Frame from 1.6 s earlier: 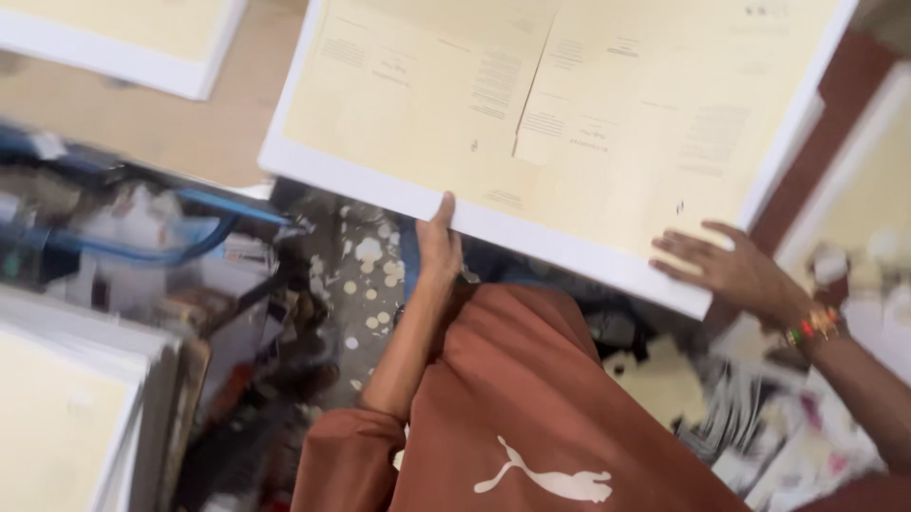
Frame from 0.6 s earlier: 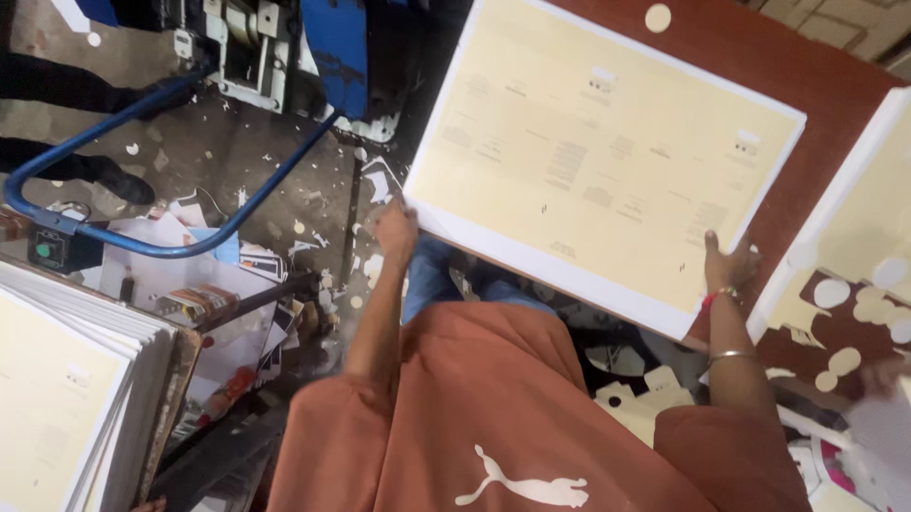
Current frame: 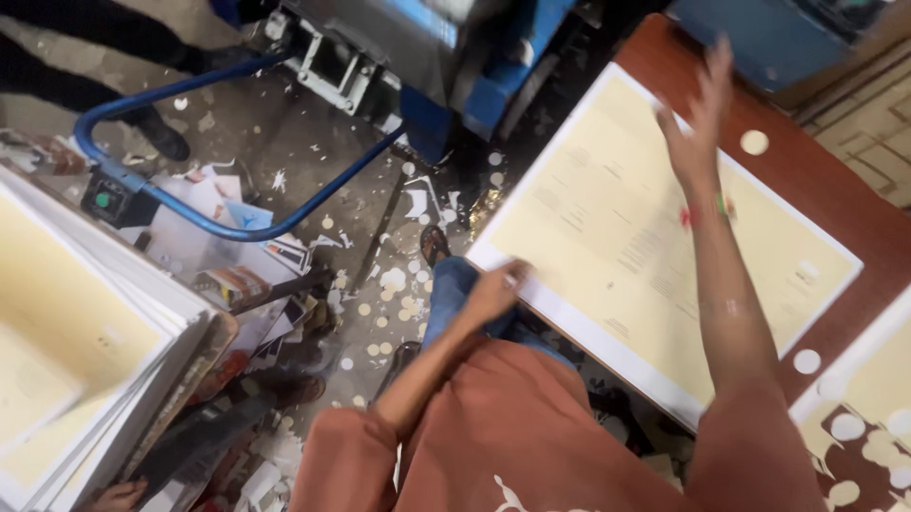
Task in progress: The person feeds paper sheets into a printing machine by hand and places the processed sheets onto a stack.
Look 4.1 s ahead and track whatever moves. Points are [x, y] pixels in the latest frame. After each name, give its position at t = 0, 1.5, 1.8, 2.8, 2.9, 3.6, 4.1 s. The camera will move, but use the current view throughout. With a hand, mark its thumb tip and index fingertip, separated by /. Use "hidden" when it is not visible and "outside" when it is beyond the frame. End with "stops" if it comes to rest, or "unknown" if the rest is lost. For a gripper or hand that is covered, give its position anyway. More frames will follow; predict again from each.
cream printed sheet with white border: hidden [698, 279] [701, 275] [661, 264] stops
left hand: [525, 277]/[527, 267] [571, 325]/[564, 328] [497, 263]/[478, 239] [529, 283]/[537, 269] [532, 280]/[537, 268] [519, 284]/[531, 258] [519, 286]/[532, 260]
right hand: [655, 112]/[719, 66] [774, 471]/[726, 433] [805, 353]/[838, 328] [577, 325]/[598, 281] [571, 314]/[590, 276] stops

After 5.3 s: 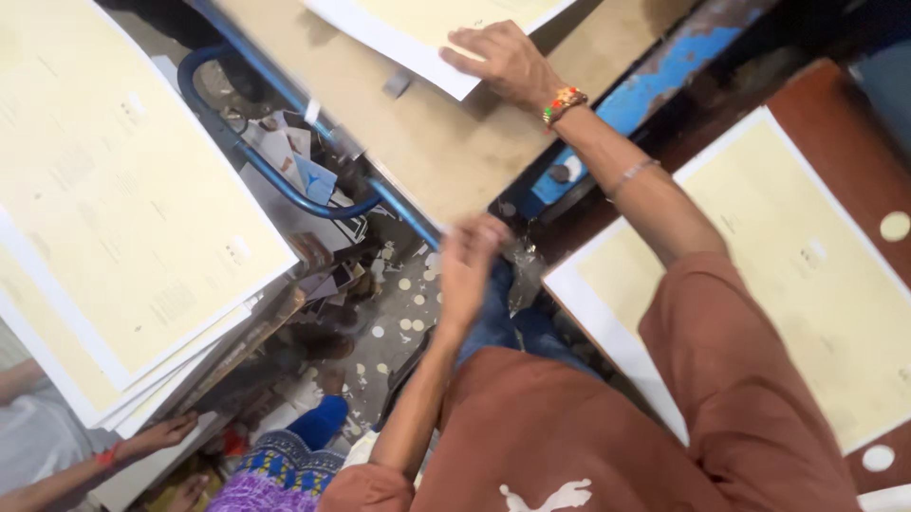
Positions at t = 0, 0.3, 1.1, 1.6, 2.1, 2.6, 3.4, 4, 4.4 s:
cream printed sheet with white border: [427, 21] [670, 220] [741, 343] [748, 355] [754, 321] [749, 305] [751, 292] stops
left hand: [492, 234]/[495, 227] [447, 221]/[457, 198] [576, 310]/[547, 293] [558, 258]/[557, 239] [565, 262]/[560, 247] [571, 264]/[569, 250] [638, 291]/[643, 282] [628, 301]/[648, 282] [655, 303]/[665, 283]
right hand: [472, 57]/[438, 49] [758, 386]/[718, 382] [762, 510]/[745, 464] [754, 398]/[793, 399] [795, 374]/[863, 369] [806, 260]/[865, 238] [671, 360]/[717, 313] [673, 353]/[719, 307] [811, 171]/[882, 124]

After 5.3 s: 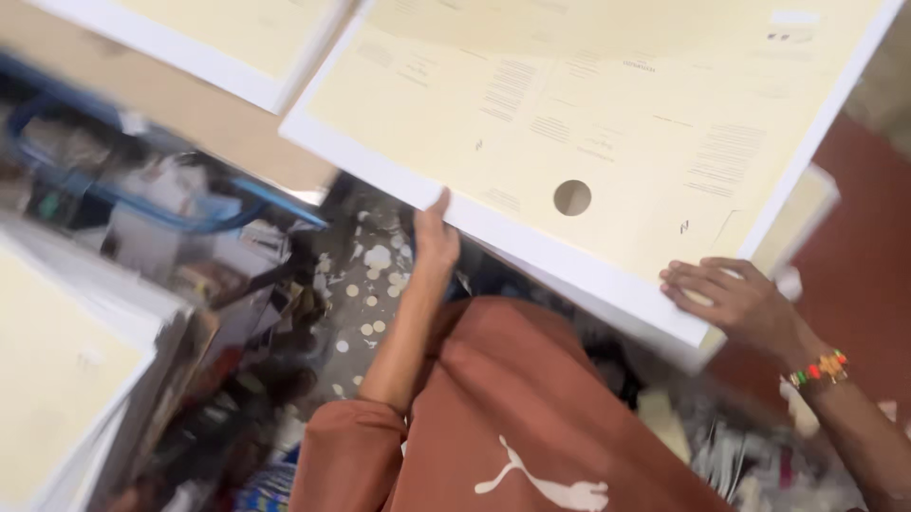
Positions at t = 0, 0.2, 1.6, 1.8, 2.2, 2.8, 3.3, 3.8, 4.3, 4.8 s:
cream printed sheet with white border: [584, 107] [643, 201] [615, 152] [615, 152] [615, 152] hidden hidden hidden hidden hidden
cream printed sheet with white border: [214, 28] [214, 28] hidden hidden [324, 44] [659, 190] [653, 185] [651, 186] [636, 197] [654, 165]
left hand: [444, 188]/[442, 178] [552, 267]/[547, 258] [496, 241]/[499, 231] [485, 248]/[493, 240] [338, 199]/[359, 182] [582, 277]/[583, 277] [478, 197]/[457, 174] [463, 207]/[437, 186] [467, 215]/[452, 188] [504, 229]/[511, 205]
right hand: [700, 301]/[669, 286] [734, 364]/[714, 343] outside outside [409, 57]/[397, 56] [761, 376]/[756, 355] [723, 300]/[768, 287] [713, 306]/[770, 295] [596, 252]/[628, 205] [590, 256]/[606, 209]

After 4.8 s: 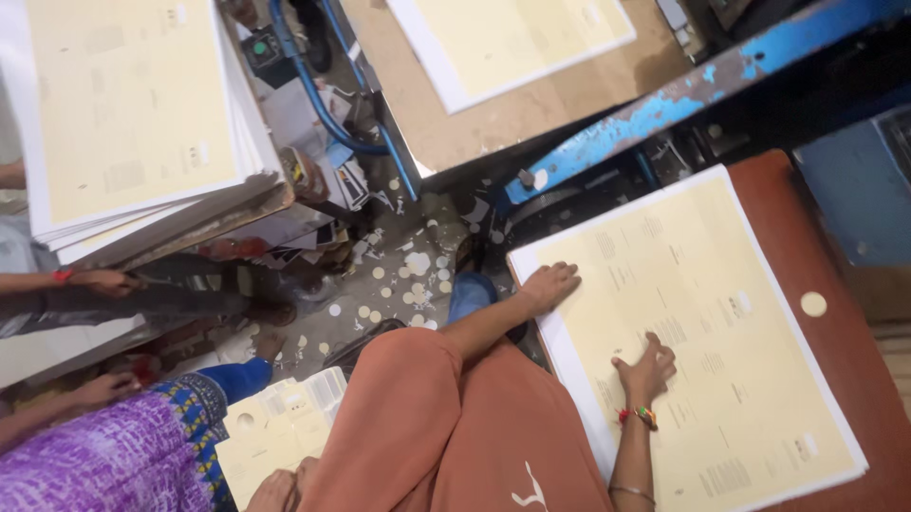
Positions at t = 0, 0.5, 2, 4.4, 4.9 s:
cream printed sheet with white border: [505, 28] hidden hidden [724, 236] [724, 236]
left hand: [558, 292]/[576, 278] [560, 293]/[582, 274] [563, 212]/[566, 211] [581, 262]/[591, 262] [530, 200]/[534, 197]

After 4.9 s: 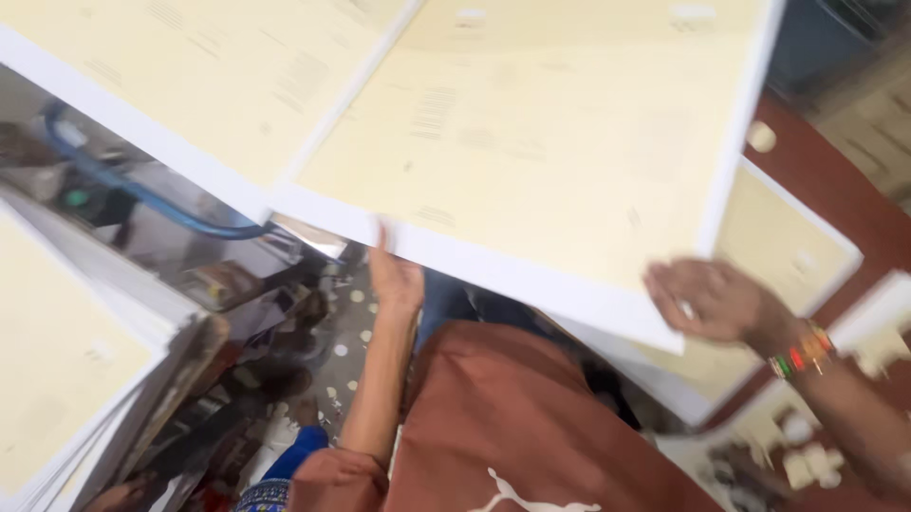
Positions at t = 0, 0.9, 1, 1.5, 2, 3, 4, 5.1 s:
cream printed sheet with white border: [541, 135] [673, 244] [667, 242] [668, 236] [647, 198] hidden hidden hidden
cream printed sheet with white border: [214, 64] hidden hidden hidden hidden [681, 256] [629, 231] [650, 218]
left hand: [386, 225]/[394, 207] [495, 222]/[469, 192] [492, 205]/[473, 176] [474, 206]/[477, 179] [540, 286]/[551, 274] [569, 316]/[564, 304] [473, 256]/[454, 240] [525, 281]/[538, 255]
right hand: [661, 277]/[657, 279] [721, 353]/[750, 348] [717, 346]/[757, 347] [712, 348]/[767, 343] [422, 43]/outside [746, 428]/[709, 404] unknown

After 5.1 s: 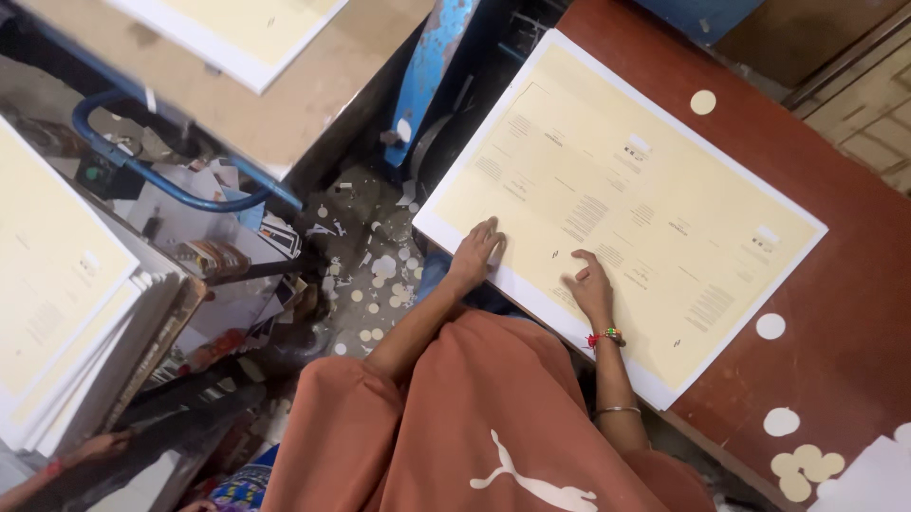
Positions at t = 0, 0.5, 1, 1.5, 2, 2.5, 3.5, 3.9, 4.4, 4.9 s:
cream printed sheet with white border: [242, 26] hidden hidden hidden outside [646, 205] [642, 232] [643, 225] [622, 199] [622, 199]
left hand: [491, 266]/[502, 239] [486, 263]/[501, 231] [485, 267]/[501, 236] [485, 247]/[493, 235] [372, 159]/[373, 153] [503, 259]/[495, 245] [464, 211]/[453, 194] [485, 238]/[495, 214] stops
right hand: [564, 280]/[576, 259] [579, 258]/[584, 264] [575, 259]/[582, 266] outside outside [722, 391]/[683, 366] [678, 347]/[740, 354] [644, 310]/[693, 276] [565, 256]/[597, 209] [566, 255]/[599, 208]

